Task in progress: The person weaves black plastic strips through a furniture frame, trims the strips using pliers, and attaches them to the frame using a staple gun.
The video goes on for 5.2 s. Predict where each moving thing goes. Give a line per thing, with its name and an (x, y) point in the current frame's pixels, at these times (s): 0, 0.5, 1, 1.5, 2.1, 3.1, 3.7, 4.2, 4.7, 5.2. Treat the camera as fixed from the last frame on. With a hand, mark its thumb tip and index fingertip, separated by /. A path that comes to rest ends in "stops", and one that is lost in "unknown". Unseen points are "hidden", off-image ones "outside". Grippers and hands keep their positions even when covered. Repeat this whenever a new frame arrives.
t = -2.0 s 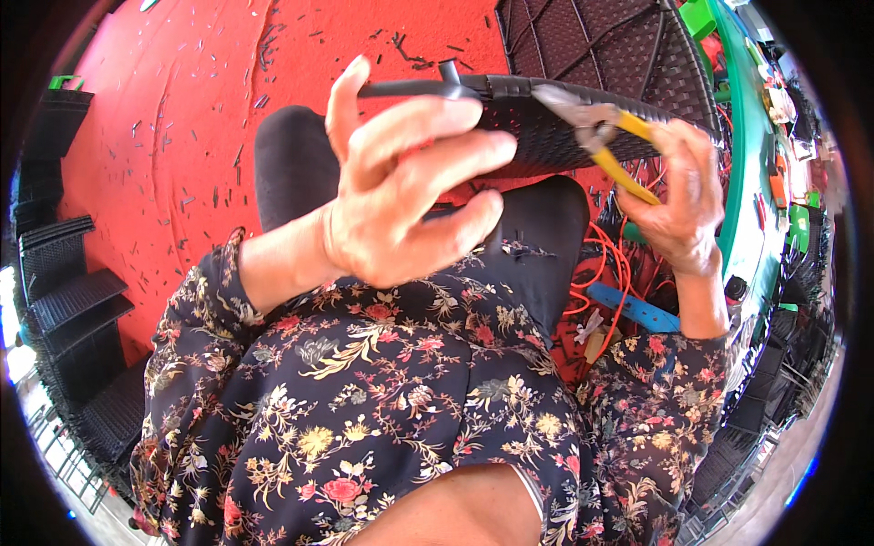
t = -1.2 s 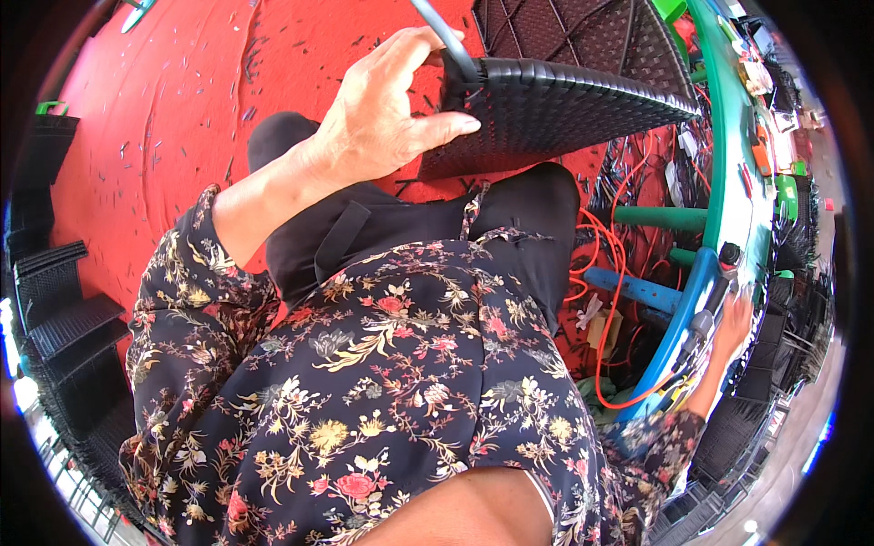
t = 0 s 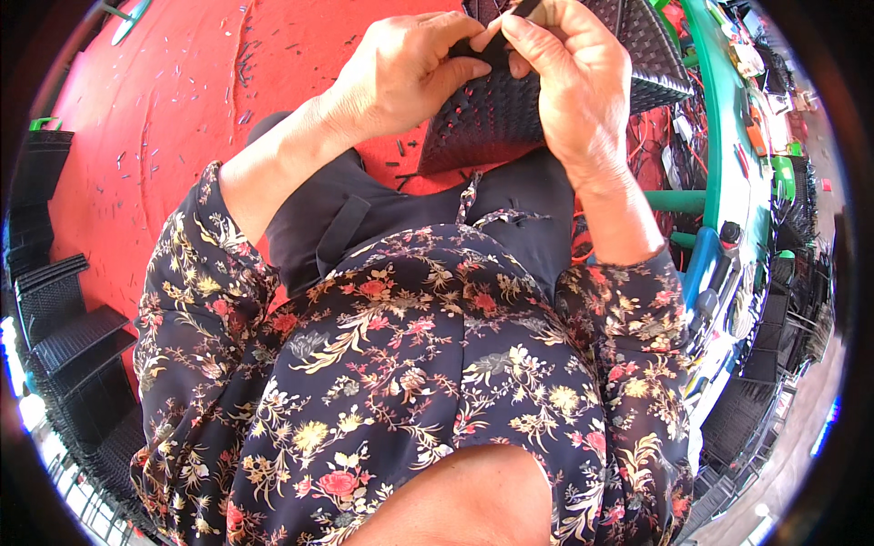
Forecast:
black woven furniture frame: (533, 93) (523, 97) (535, 89) (557, 70) (573, 75) (563, 89) (580, 103) (561, 91) (577, 106) (577, 113)
black plastic strip: (503, 25) (531, 33) (565, 25) (582, 68) (511, 121) (512, 37) (515, 32) (505, 27) (502, 39) (507, 55)
left hand: (482, 69)/(483, 38) (500, 68)/(501, 49) (497, 76)/(508, 52) (488, 88)/(505, 50) (483, 94)/(495, 51) (492, 100)/(495, 47) (511, 97)/(522, 63) (606, 431)/(675, 383) outside/(634, 499) (426, 180)/(437, 139)
right hand: (506, 21)/(517, 39) (545, 32)/(546, 55) (581, 29)/(572, 48) (583, 69)/(568, 76) (509, 166)/(524, 161) outside/(507, 10) outside/(510, 15) outside/(499, 5) outside/(498, 4) outside/(508, 8)

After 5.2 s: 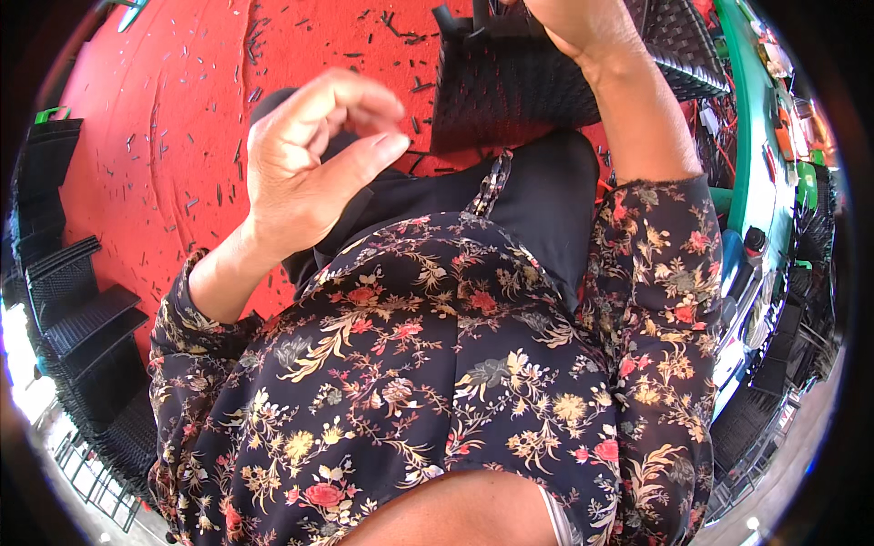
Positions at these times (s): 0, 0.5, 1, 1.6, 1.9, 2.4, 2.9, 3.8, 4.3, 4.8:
black woven furniture frame: (567, 75) (593, 59) (546, 35) (540, 46) (580, 43) (583, 106) (591, 137) (542, 102) (549, 78) (463, 72)
black plastic strip: (482, 14) outside outside (671, 99) (787, 134) (765, 189) (775, 222) hidden hidden (676, 26)
left hand: (384, 146)/(396, 102) (452, 57)/(472, 15) (444, 60)/(452, 27) (535, 321)/(551, 302) (635, 310)/(637, 285) (622, 378)/(569, 361) (587, 288)/(547, 297) (552, 297)/(445, 238) (324, 394)/(316, 326) (391, 281)/(424, 264)
right hand: outside outside outside (697, 29)/(672, 46) unknown

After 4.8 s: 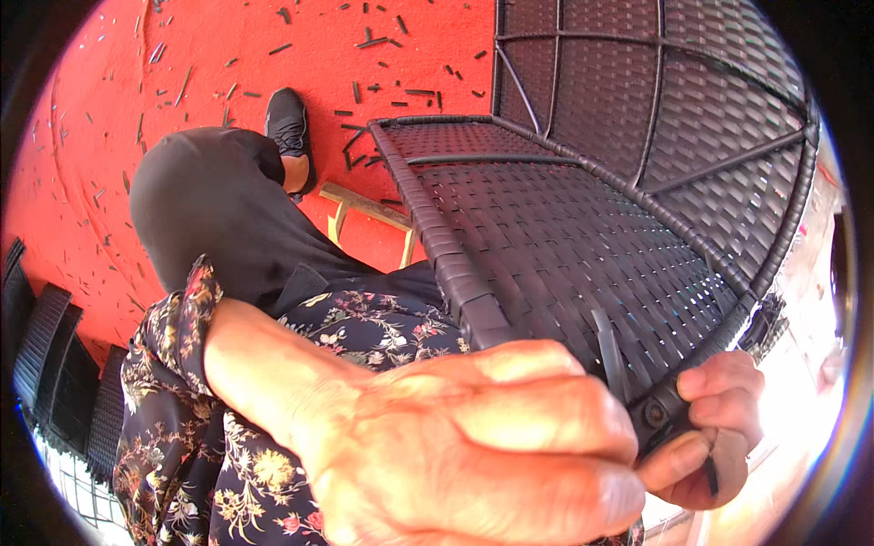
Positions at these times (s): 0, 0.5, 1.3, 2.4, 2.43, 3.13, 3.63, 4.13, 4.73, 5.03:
black woven furniture frame: (594, 198) (550, 221) (606, 211) (605, 214) (600, 213) (610, 220) (602, 214) (595, 207) (603, 208) (604, 205)
left hand: (555, 523)/(561, 504) (550, 526)/(537, 496) (594, 530)/(574, 543) (561, 503)/(547, 437) (548, 494)/(537, 432) (502, 514)/(499, 453) (512, 495)/(533, 431) (515, 464)/(555, 440) (525, 474)/(544, 435) (489, 529)/(509, 543)
right hand: (697, 451)/(706, 429) outside/(612, 523) (686, 444)/(674, 462) (648, 539)/(647, 521) (645, 542)/(646, 522) (639, 499)/(637, 508) (633, 541)/(645, 534) (612, 527)/(627, 515) (596, 494)/(618, 495) (601, 492)/(631, 492)

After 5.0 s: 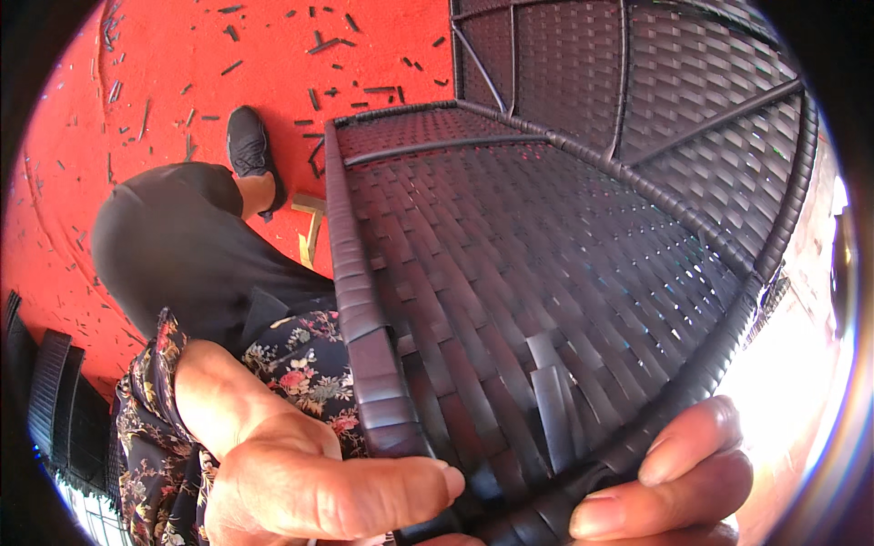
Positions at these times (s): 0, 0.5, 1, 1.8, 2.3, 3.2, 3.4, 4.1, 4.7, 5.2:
black woven furniture frame: (563, 198) (547, 511) (471, 476) (493, 99) (450, 144) (505, 150) (487, 159) (452, 279) (464, 259) (449, 247)
black plastic strip: hidden outside (441, 494) (394, 42) (379, 56) (426, 103) (539, 58) hidden hidden outside
left hand: outside (437, 537)/outside (222, 338)/(205, 371) outside (295, 19)/(294, 39) (305, 52)/(307, 42) (302, 70)/(287, 88) outside/(334, 523) outside outside
right hand: (569, 535)/(602, 537) outside/(574, 510) (353, 488)/(415, 501) (390, 47)/(357, 41) (315, 96)/(271, 80) (371, 136)/(319, 127) (398, 111)/(368, 107) (462, 538)/(496, 527) outside outside

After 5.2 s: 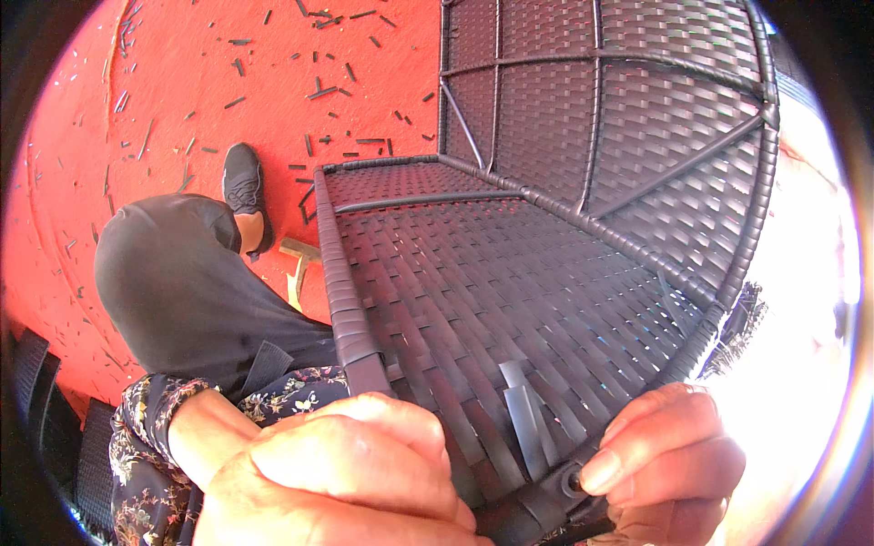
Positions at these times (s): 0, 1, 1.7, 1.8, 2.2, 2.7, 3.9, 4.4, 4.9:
black woven furniture frame: (533, 232) (574, 195) hidden hidden outside (484, 538) outside outside (451, 522)
black plastic strip: (590, 526) hidden hidden hidden hidden outside outside outside outside
left hand: outside outside outside outside (77, 442)/(95, 438) (165, 415)/(158, 409) (185, 346)/(172, 354) (156, 428)/(163, 428) (169, 290)/(173, 314)
right hand: (573, 536)/(620, 508) outside/(644, 526) outside unknown

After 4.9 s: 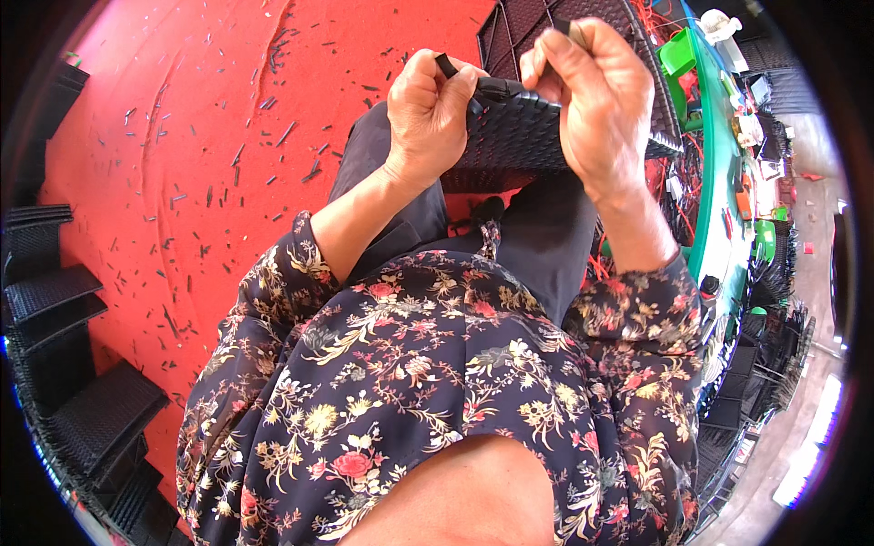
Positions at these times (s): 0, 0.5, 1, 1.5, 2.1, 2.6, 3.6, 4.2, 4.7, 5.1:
black woven furniture frame: (546, 109) (546, 112) (530, 100) (528, 100) (528, 99) (537, 108) (555, 120) (551, 127) stops
black plastic strip: (549, 52) (503, 59) (522, 64) (573, 92) (594, 84) (537, 86) (496, 104) hidden hidden hidden
left hand: (468, 72)/(461, 81) (459, 78)/(468, 78) (463, 77)/(464, 80) (475, 87)/(475, 94) (473, 75)/(485, 83) (468, 80)/(484, 90) (508, 96)/(525, 75) (499, 117)/(530, 101) (490, 109)/(521, 97) (485, 120)/(512, 104)
right hand: (547, 31)/(548, 56) (491, 15)/(511, 28) (527, 15)/(529, 39) (585, 57)/(573, 71) (602, 57)/(591, 69) (531, 4)/(539, 21) (483, 83)/(494, 85) (491, 96)/(493, 97) (510, 98)/(492, 99) (507, 97)/(490, 97)

